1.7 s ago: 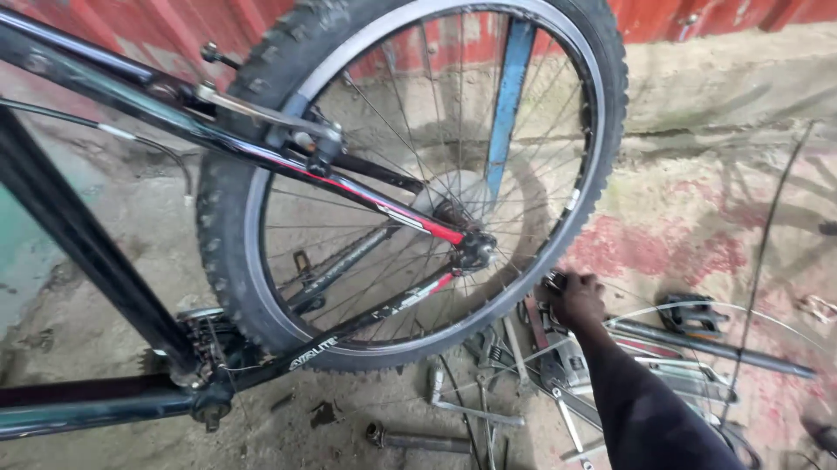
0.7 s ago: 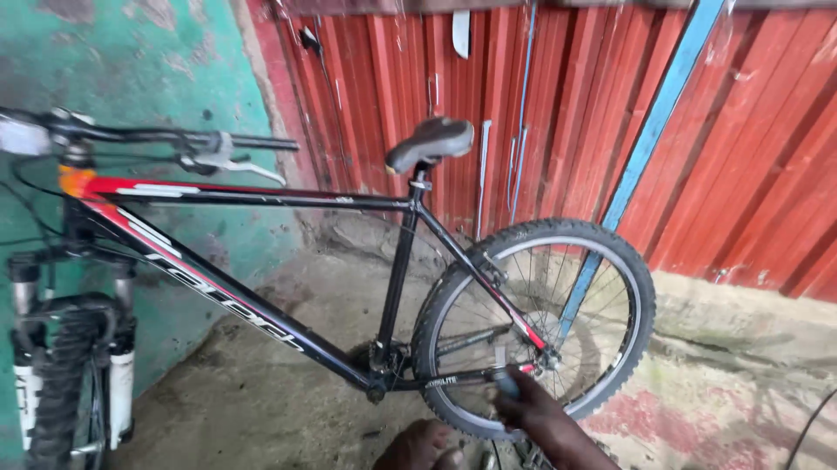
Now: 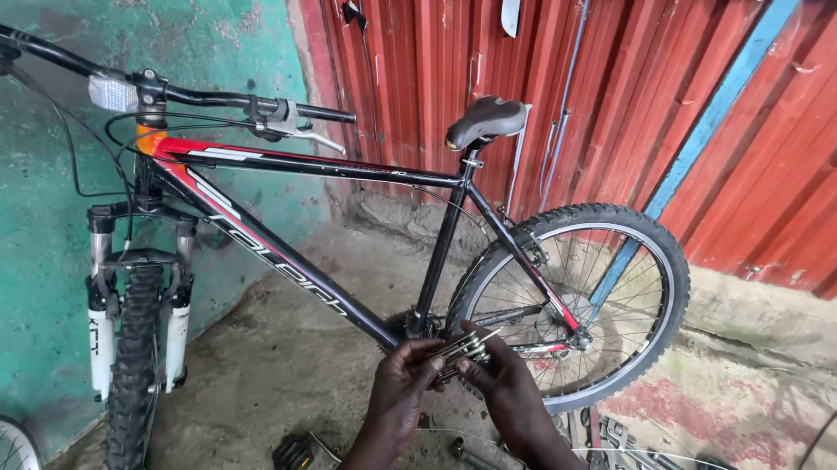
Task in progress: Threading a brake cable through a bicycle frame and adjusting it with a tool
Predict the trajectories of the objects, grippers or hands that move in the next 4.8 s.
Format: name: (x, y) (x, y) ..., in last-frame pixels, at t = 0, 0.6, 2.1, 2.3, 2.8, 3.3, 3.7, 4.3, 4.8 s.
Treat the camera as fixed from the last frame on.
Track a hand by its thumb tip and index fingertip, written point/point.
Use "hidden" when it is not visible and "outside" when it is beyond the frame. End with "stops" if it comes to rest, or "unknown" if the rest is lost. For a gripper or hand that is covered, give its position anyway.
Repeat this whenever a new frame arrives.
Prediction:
folding multi-tool with hex keys: (460, 352) (475, 360) (393, 358) (396, 358) (403, 347) (406, 344) (397, 344) (406, 355) (415, 354)
left hand: (445, 361)/(445, 344) (476, 373)/(472, 365) (355, 347)/(382, 334) (364, 343)/(385, 325) (353, 312)/(377, 306) (372, 304)/(390, 297) (360, 297)/(387, 306) (376, 305)/(424, 338) (391, 310)/(426, 340)
right hand: (455, 362)/(460, 324) (483, 361)/(497, 353) (400, 360)/(401, 341) (400, 352)/(398, 342) (415, 356)/(418, 369) (402, 388)/(408, 344) (402, 387)/(420, 383) (421, 372)/(408, 354) (414, 383)/(432, 359)

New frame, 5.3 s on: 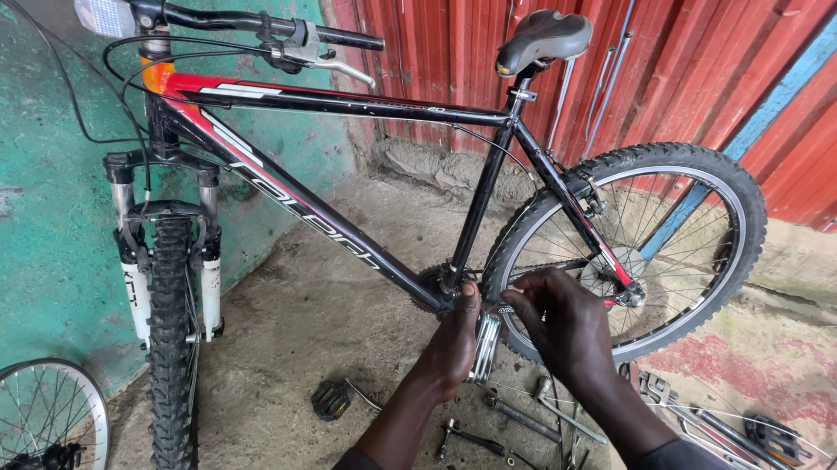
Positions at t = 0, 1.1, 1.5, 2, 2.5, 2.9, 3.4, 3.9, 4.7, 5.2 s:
folding multi-tool with hex keys: (484, 347) (463, 314) (460, 317) (458, 304) (458, 300) (454, 303) (449, 299) (459, 308) (465, 316) (503, 343)
left hand: (463, 286)/(477, 285) (416, 269)/(429, 274) (412, 270)/(448, 293) (439, 289)/(449, 285) (441, 291)/(440, 303) (439, 284)/(463, 295) (428, 265)/(463, 275) (440, 279)/(478, 279) (449, 273)/(485, 300) (504, 303)/(521, 323)
right hand: (505, 297)/(520, 295) (477, 328)/(477, 320) (474, 328)/(472, 327) (494, 306)/(490, 294) (476, 331)/(483, 335) (464, 352)/(470, 344) (459, 352)/(455, 343) (449, 360)/(435, 366) (490, 317)/(497, 359) (515, 295)/(513, 317)

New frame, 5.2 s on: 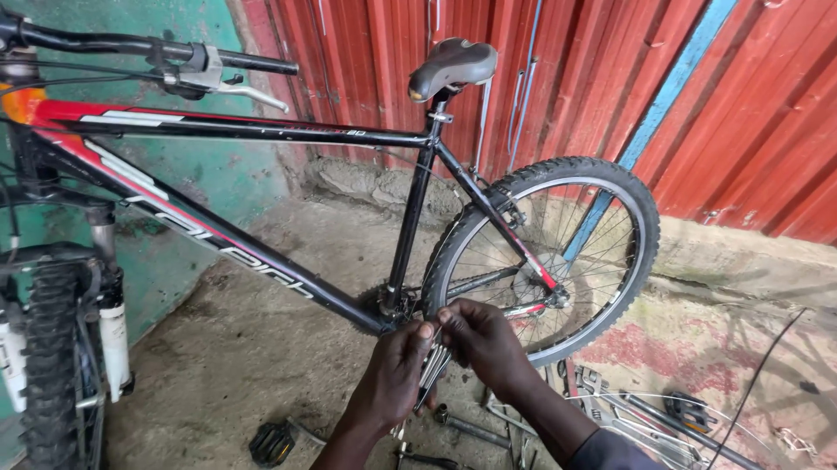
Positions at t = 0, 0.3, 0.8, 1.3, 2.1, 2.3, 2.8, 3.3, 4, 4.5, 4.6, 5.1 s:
folding multi-tool with hex keys: (433, 363) (412, 373) (414, 348) (417, 355) (416, 357) (420, 357) (409, 357) (400, 335) (399, 325) (416, 329) stops
left hand: (429, 323)/(449, 341) (399, 309)/(427, 327) (413, 343)/(415, 335) (419, 334)/(426, 320) (422, 336)/(429, 330) (431, 330)/(430, 330) (415, 318)/(420, 325) (412, 323)/(407, 299) (397, 306)/(407, 293) (373, 312)/(393, 313) (364, 314)/(400, 320) (369, 309)/(399, 340)
right hand: (441, 313)/(441, 335) (407, 353)/(403, 341) (411, 366)/(411, 317) (411, 358)/(418, 328) (437, 327)/(436, 324) (437, 323)/(443, 332) (414, 350)/(418, 351) (446, 332)/(445, 315) (404, 370)/(410, 378) (407, 367)/(408, 300) (399, 361)/(403, 308) (411, 337)/(416, 336)

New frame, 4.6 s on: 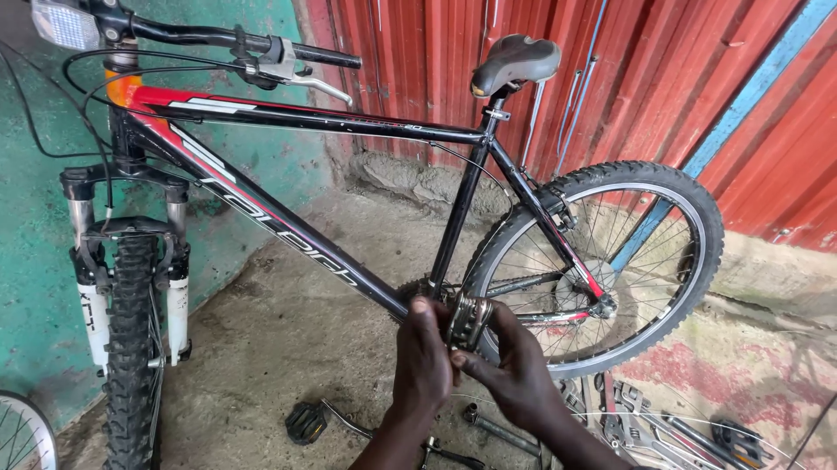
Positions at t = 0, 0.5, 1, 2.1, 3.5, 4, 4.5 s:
folding multi-tool with hex keys: (467, 324) (462, 327) (514, 315) (468, 334) (486, 247) (486, 211) (490, 214)
left hand: (415, 305)/(447, 315) (417, 302)/(444, 335) (503, 316)/(498, 312) (452, 300)/(467, 318) (446, 214)/(492, 224) (500, 202)/(502, 210) (504, 207)/(502, 207)
right hand: (449, 354)/(454, 303) (458, 333)/(463, 333) (500, 314)/(494, 291) (464, 339)/(463, 333) (583, 144)/(589, 155) (532, 163)/(524, 167) (526, 164)/(527, 165)

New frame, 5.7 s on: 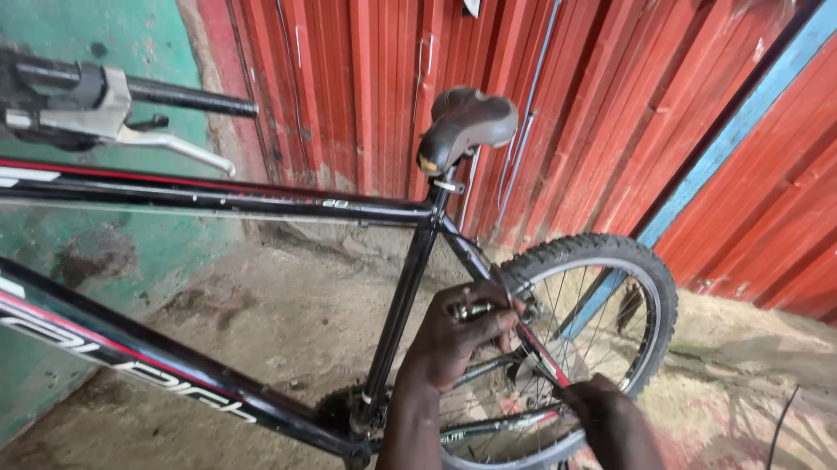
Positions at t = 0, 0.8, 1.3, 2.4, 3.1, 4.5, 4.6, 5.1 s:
right hand: (563, 393)/(560, 394) (541, 182)/(520, 188) (500, 207)/(492, 216) (500, 216)/(491, 223) (474, 232)/(470, 235) (473, 228)/(467, 226) (473, 229)/(468, 228) (474, 230)/(471, 232)

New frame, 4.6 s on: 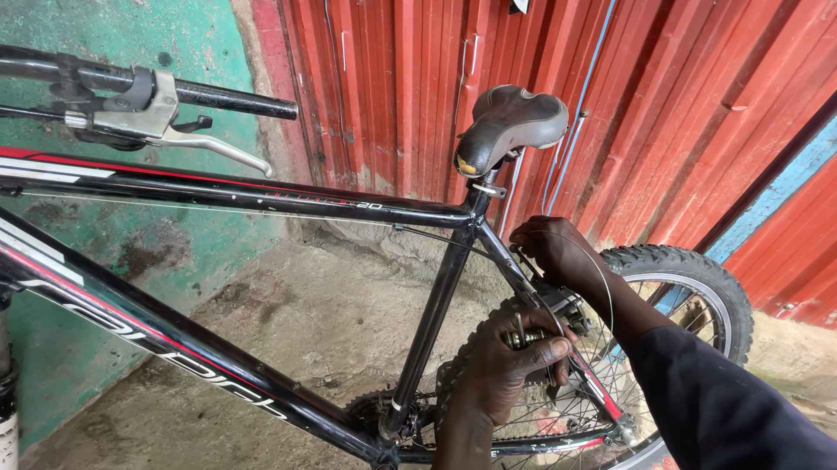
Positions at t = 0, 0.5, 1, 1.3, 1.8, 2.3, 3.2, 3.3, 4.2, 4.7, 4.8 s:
folding multi-tool with hex keys: (522, 339) (522, 339) (519, 340) (521, 341) (530, 328) (529, 319) (536, 297) (539, 299) (490, 306) stops
brake cable with black housing: (545, 309) (546, 310) (545, 309) (548, 312) (560, 299) (573, 303) (566, 267) (571, 271) (524, 287) stops
left hand: (570, 345)/(570, 342) (570, 343)/(571, 342) (567, 345)/(568, 344) (566, 348)/(566, 346) (575, 333)/(570, 323) (581, 321)/(577, 314) (590, 285)/(586, 285) (591, 287)/(588, 284) (533, 298)/(535, 290) (540, 299)/(543, 289) (542, 298)/(545, 290)
right hand: (517, 244)/(512, 243) (518, 245)/(515, 247) (513, 247)/(510, 250) (515, 257)/(518, 254) (630, 224)/(618, 231) (597, 361)/(593, 348) (574, 277)/(559, 268) (584, 280)/(576, 262) (569, 275)/(571, 287) (570, 298)/(572, 293) (575, 296)/(575, 292)

